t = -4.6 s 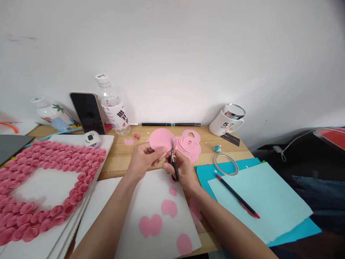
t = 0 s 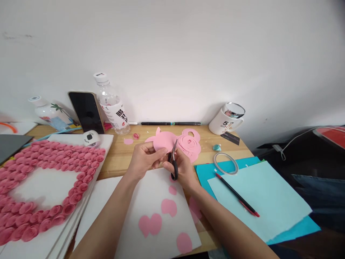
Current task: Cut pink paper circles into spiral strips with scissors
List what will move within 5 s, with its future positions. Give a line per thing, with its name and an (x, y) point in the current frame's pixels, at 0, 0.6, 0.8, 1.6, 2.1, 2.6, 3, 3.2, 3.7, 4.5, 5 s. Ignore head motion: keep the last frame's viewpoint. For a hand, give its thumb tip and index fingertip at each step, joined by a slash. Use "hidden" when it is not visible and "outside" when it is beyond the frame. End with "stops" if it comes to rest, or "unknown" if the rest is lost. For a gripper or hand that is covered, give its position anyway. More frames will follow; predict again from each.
left hand: (167, 150)/(160, 157) (166, 148)/(159, 156) (164, 147)/(158, 156) (165, 147)/(158, 157) (167, 150)/(160, 157) (165, 148)/(160, 155) (163, 147)/(157, 154) (162, 146)/(157, 152) (166, 150)/(158, 158) (165, 150)/(160, 155) (164, 147)/(158, 153)

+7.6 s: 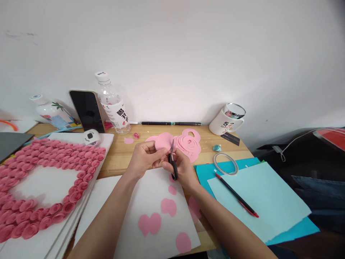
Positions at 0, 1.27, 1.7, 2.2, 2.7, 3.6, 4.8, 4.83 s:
left hand: (167, 150)/(160, 157) (165, 146)/(161, 153) (167, 150)/(162, 156) (167, 151)/(162, 157) (167, 150)/(163, 156) (163, 144)/(159, 150) stops

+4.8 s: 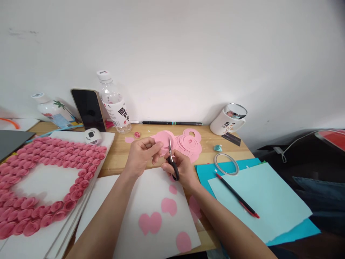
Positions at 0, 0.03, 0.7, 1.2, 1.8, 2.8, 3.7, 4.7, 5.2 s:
left hand: (164, 144)/(158, 152) (163, 144)/(158, 151) (168, 148)/(161, 156) (169, 149)/(160, 157) (167, 147)/(158, 155) (172, 152)/(166, 161) (166, 147)/(161, 157) (164, 144)/(160, 154) (165, 147)/(159, 158)

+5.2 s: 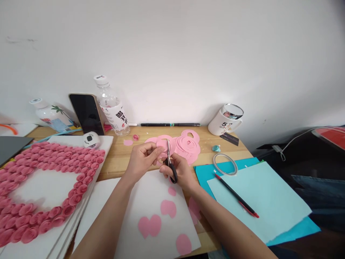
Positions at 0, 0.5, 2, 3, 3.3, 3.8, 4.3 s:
black-handled scissors: (170, 162) (181, 153) (199, 147) (189, 147) (186, 148) (181, 150) (180, 150)
pink paper circle: (163, 145) (167, 156) (181, 143) (177, 150) stops
left hand: (163, 149)/(157, 160) (134, 135)/(137, 141) (132, 147)/(135, 147) (158, 156)/(156, 150) (157, 157)/(156, 152) (156, 156)/(156, 152) (151, 150)/(151, 154)
right hand: (159, 169)/(164, 162) (172, 153)/(176, 151) (191, 143)/(200, 140) (180, 146)/(186, 144) (177, 148)/(183, 144) (173, 150)/(178, 145) (170, 153)/(175, 146)

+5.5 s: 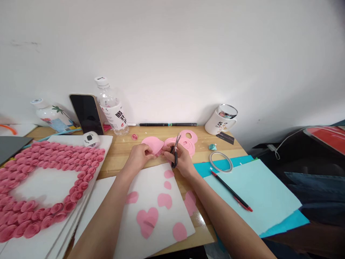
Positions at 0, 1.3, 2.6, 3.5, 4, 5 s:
black-handled scissors: (175, 151) (172, 153) (186, 147) (183, 147) (183, 147) (200, 146)
pink paper circle: (154, 145) (154, 147) (169, 142) (162, 145) (160, 144) (148, 133)
left hand: (155, 155)/(152, 155) (150, 145)/(152, 148) (158, 145)/(155, 145) (148, 137)/(154, 146) (148, 138)/(148, 141) (148, 137)/(148, 143)
right hand: (165, 154)/(168, 148) (163, 157)/(165, 150) (176, 146)/(181, 142) (171, 150)/(177, 145) (172, 149)/(178, 145) (190, 140)/(193, 140)

